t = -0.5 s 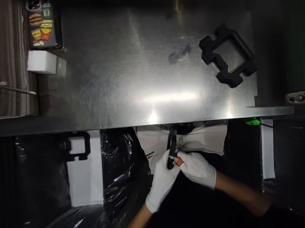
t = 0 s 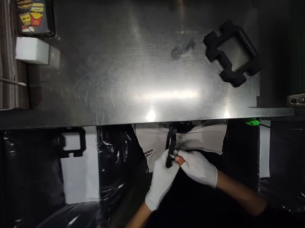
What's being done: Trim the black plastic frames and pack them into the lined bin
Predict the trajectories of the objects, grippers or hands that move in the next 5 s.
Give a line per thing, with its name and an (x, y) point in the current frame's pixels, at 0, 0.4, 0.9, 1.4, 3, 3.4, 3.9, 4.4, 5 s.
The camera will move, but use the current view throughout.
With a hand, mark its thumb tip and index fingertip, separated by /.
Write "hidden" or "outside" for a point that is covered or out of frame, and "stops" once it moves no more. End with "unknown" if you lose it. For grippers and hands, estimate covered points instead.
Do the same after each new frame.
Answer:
black plastic frame: (171, 148) (166, 155) (152, 159) (160, 156) (92, 150) (127, 107) (133, 107) (143, 106) (126, 119)
silver utility knife: (177, 156) (180, 144) (167, 162) (178, 168) (207, 119) (215, 120) (161, 115) (173, 100) (194, 93)
left hand: (178, 159)/(179, 159) (164, 163)/(165, 165) (150, 156)/(156, 154) (173, 169)/(167, 166) (70, 131)/(105, 175) (120, 94)/(130, 126) (130, 96)/(140, 126) (143, 96)/(150, 126) (77, 117)/(102, 153)
right hand: (176, 158)/(176, 162) (173, 146)/(171, 141) (156, 162)/(157, 154) (179, 169)/(184, 171) (207, 123)/(200, 122) (218, 123)/(211, 114) (172, 121)/(164, 114) (181, 105)/(176, 103) (170, 101)/(151, 100)

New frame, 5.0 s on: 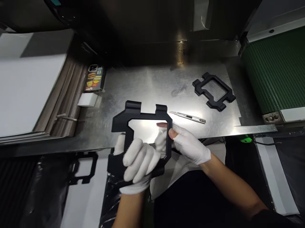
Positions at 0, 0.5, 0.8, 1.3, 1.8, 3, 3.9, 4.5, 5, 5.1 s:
black plastic frame: (142, 139) (114, 178) (121, 178) (133, 176) (145, 179) (140, 179) (141, 178) (144, 175) (145, 174) (147, 170)
white sponge block: (88, 99) (88, 99) (88, 99) (107, 114) (146, 156) (142, 177) (146, 157) (145, 176) (150, 180) (143, 201)
left hand: (119, 139)/(126, 163) (133, 199)/(130, 195) (140, 194)/(137, 178) (143, 198)/(145, 181) (149, 201)/(151, 196) (144, 204)/(144, 204) (144, 201)/(147, 197) (147, 200)/(154, 187) (151, 198)/(155, 187) (153, 197)/(156, 186)
right hand: (169, 126)/(158, 126) (165, 124)/(161, 125) (107, 113)/(99, 102) (109, 120)/(105, 117) (151, 169)/(137, 164) (150, 180)/(136, 174) (149, 174)/(139, 165) (152, 171)/(141, 166) (158, 187)/(141, 180) (151, 203)/(132, 199)

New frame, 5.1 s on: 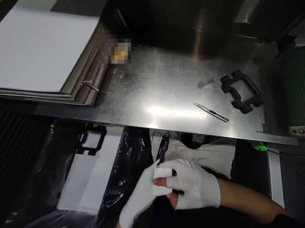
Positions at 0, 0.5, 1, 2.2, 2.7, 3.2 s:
black plastic frame: (162, 154) (159, 158) (159, 153) (157, 148) (153, 168) (96, 179)
white sponge block: (163, 181) (171, 152) (162, 171) (153, 175) (159, 156) (185, 123)
left hand: (167, 180)/(170, 171) (166, 179)/(169, 173) (165, 179)/(168, 173) (163, 178)/(166, 169) (160, 177)/(161, 174) (85, 189)/(89, 189)
right hand: (170, 184)/(155, 177) (173, 169)/(162, 159) (167, 176)/(157, 169) (157, 181)/(150, 178) (159, 168)/(151, 165) (184, 133)/(183, 121)

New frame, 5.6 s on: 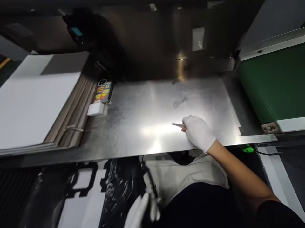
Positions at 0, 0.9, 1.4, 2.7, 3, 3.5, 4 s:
black plastic frame: hidden (174, 172) (176, 171) (164, 181) (164, 181) (164, 181) hidden
silver utility knife: (181, 126) (180, 190) (182, 187) (184, 197) (184, 197) (185, 192) (199, 182)
right hand: (185, 126)/(185, 125) (181, 189)/(183, 192) (182, 188)/(183, 192) (183, 199)/(190, 203) (184, 198)/(189, 204) (185, 193)/(189, 201) (198, 184)/(203, 197)

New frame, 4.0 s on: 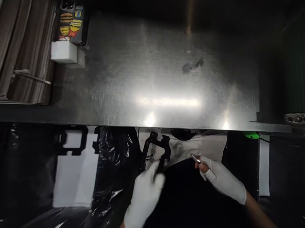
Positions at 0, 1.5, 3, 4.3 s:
black plastic frame: hidden (115, 122) (177, 115) (137, 147)
silver utility knife: (198, 161) (222, 121) (182, 119) (189, 93)
right hand: (197, 163)/(199, 173) (220, 124)/(217, 126) (190, 119)/(186, 118) (187, 120)/(182, 117)

